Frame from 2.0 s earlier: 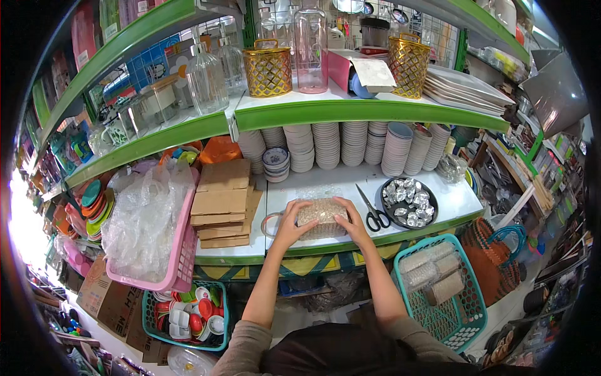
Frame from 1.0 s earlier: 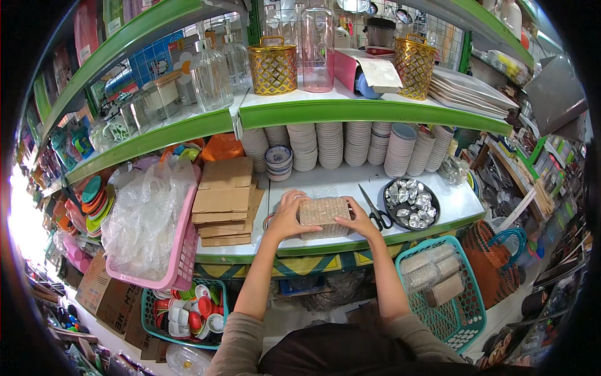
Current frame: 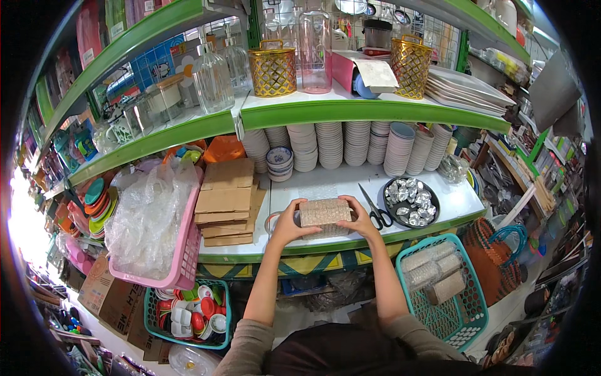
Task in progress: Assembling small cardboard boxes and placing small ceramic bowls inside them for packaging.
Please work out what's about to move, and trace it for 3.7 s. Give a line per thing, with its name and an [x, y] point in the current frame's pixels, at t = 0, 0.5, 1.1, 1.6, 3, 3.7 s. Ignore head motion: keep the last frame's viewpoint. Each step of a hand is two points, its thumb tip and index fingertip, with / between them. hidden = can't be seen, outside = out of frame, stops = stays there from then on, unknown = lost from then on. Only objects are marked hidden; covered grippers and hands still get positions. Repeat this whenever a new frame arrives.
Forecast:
bubble-wrapped small cardboard box: [325, 216] [326, 220] [325, 217] [324, 211] [324, 217] [322, 202]
left hand: [319, 230]/[306, 201] [320, 230]/[304, 203] [315, 206]/[296, 206] [310, 196]/[290, 209] [319, 225]/[302, 203] [313, 190]/[297, 196]
right hand: [336, 226]/[340, 198] [336, 229]/[341, 200] [335, 201]/[335, 199] [329, 193]/[335, 200] [335, 215]/[341, 198] [332, 178]/[340, 188]

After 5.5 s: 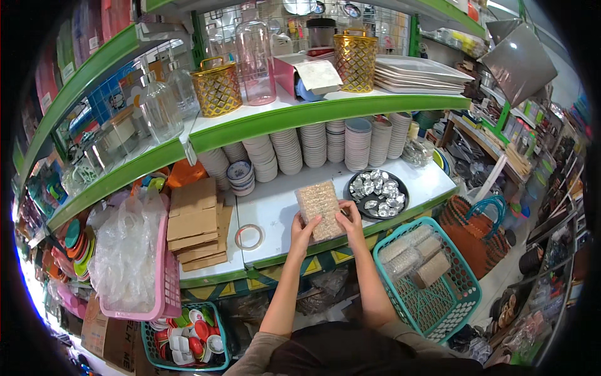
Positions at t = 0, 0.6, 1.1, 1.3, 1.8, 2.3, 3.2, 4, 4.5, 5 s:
bubble-wrapped small cardboard box: [319, 211] [397, 232] [420, 269] [426, 277] [430, 281] [418, 289] [413, 286] stops
left hand: [318, 217]/[307, 210] [384, 233]/[381, 219] [407, 266]/[406, 254] [413, 272]/[411, 261] [419, 274]/[418, 271] [412, 282]/[408, 284] [404, 291]/[408, 272] [397, 297]/[403, 279] [411, 273]/[415, 266] [366, 243]/[367, 231]
right hand: [336, 213]/[339, 208] [398, 249]/[416, 215] [414, 281]/[434, 260] [420, 286]/[440, 268] [423, 288]/[436, 282] [412, 294]/[420, 290] [406, 288]/[410, 290] [406, 285]/[407, 291] [412, 270]/[421, 267] [369, 240]/[372, 232]

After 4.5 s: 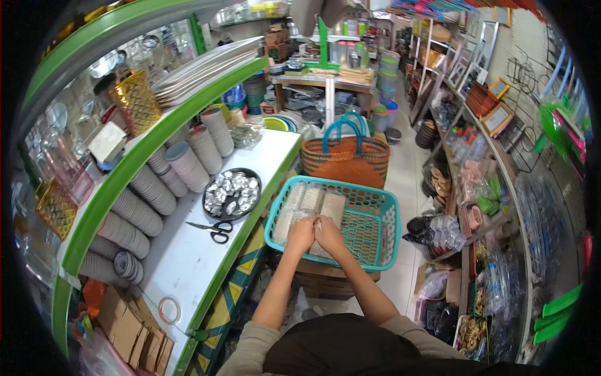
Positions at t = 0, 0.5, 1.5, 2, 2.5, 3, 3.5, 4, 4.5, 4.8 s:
flattened brown cardboard box: [114, 314] [114, 314] [114, 314] [119, 323] [126, 331] [147, 294] [180, 277] [188, 276] [178, 267] [172, 257]
left hand: [314, 231]/[313, 223] [250, 241]/[243, 232] [153, 340]/[145, 338] [152, 346]/[144, 344] [149, 344]/[138, 344] [151, 325]/[141, 321] [161, 304]/[152, 301] [174, 293]/[164, 295] [204, 286]/[163, 287] [201, 279]/[169, 272]
right hand: [312, 228]/[318, 219] [249, 238]/[247, 230] [144, 324]/[138, 318] [140, 330]/[132, 324] [151, 330]/[142, 328] [162, 280]/[151, 266] [198, 258]/[197, 244] [202, 267]/[202, 246] [199, 272]/[190, 250] [195, 269]/[187, 266]

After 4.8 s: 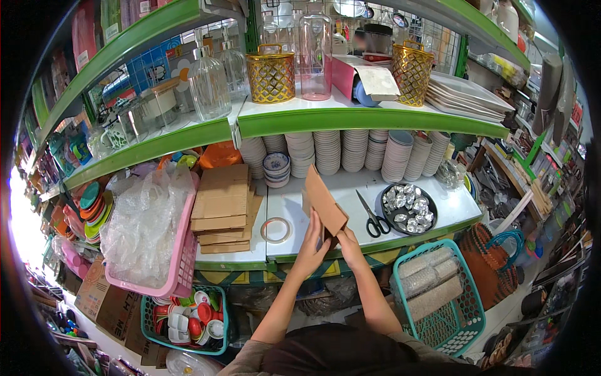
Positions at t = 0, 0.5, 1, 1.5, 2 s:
flattened brown cardboard box: [324, 202] [325, 223] [324, 228] stops
left hand: [329, 240]/[314, 211] [322, 247]/[328, 224] [328, 251]/[325, 227] stops
right hand: [333, 229]/[328, 220] [352, 231]/[347, 223] [340, 233]/[342, 233] [333, 219]/[333, 218] [337, 232]/[336, 232]

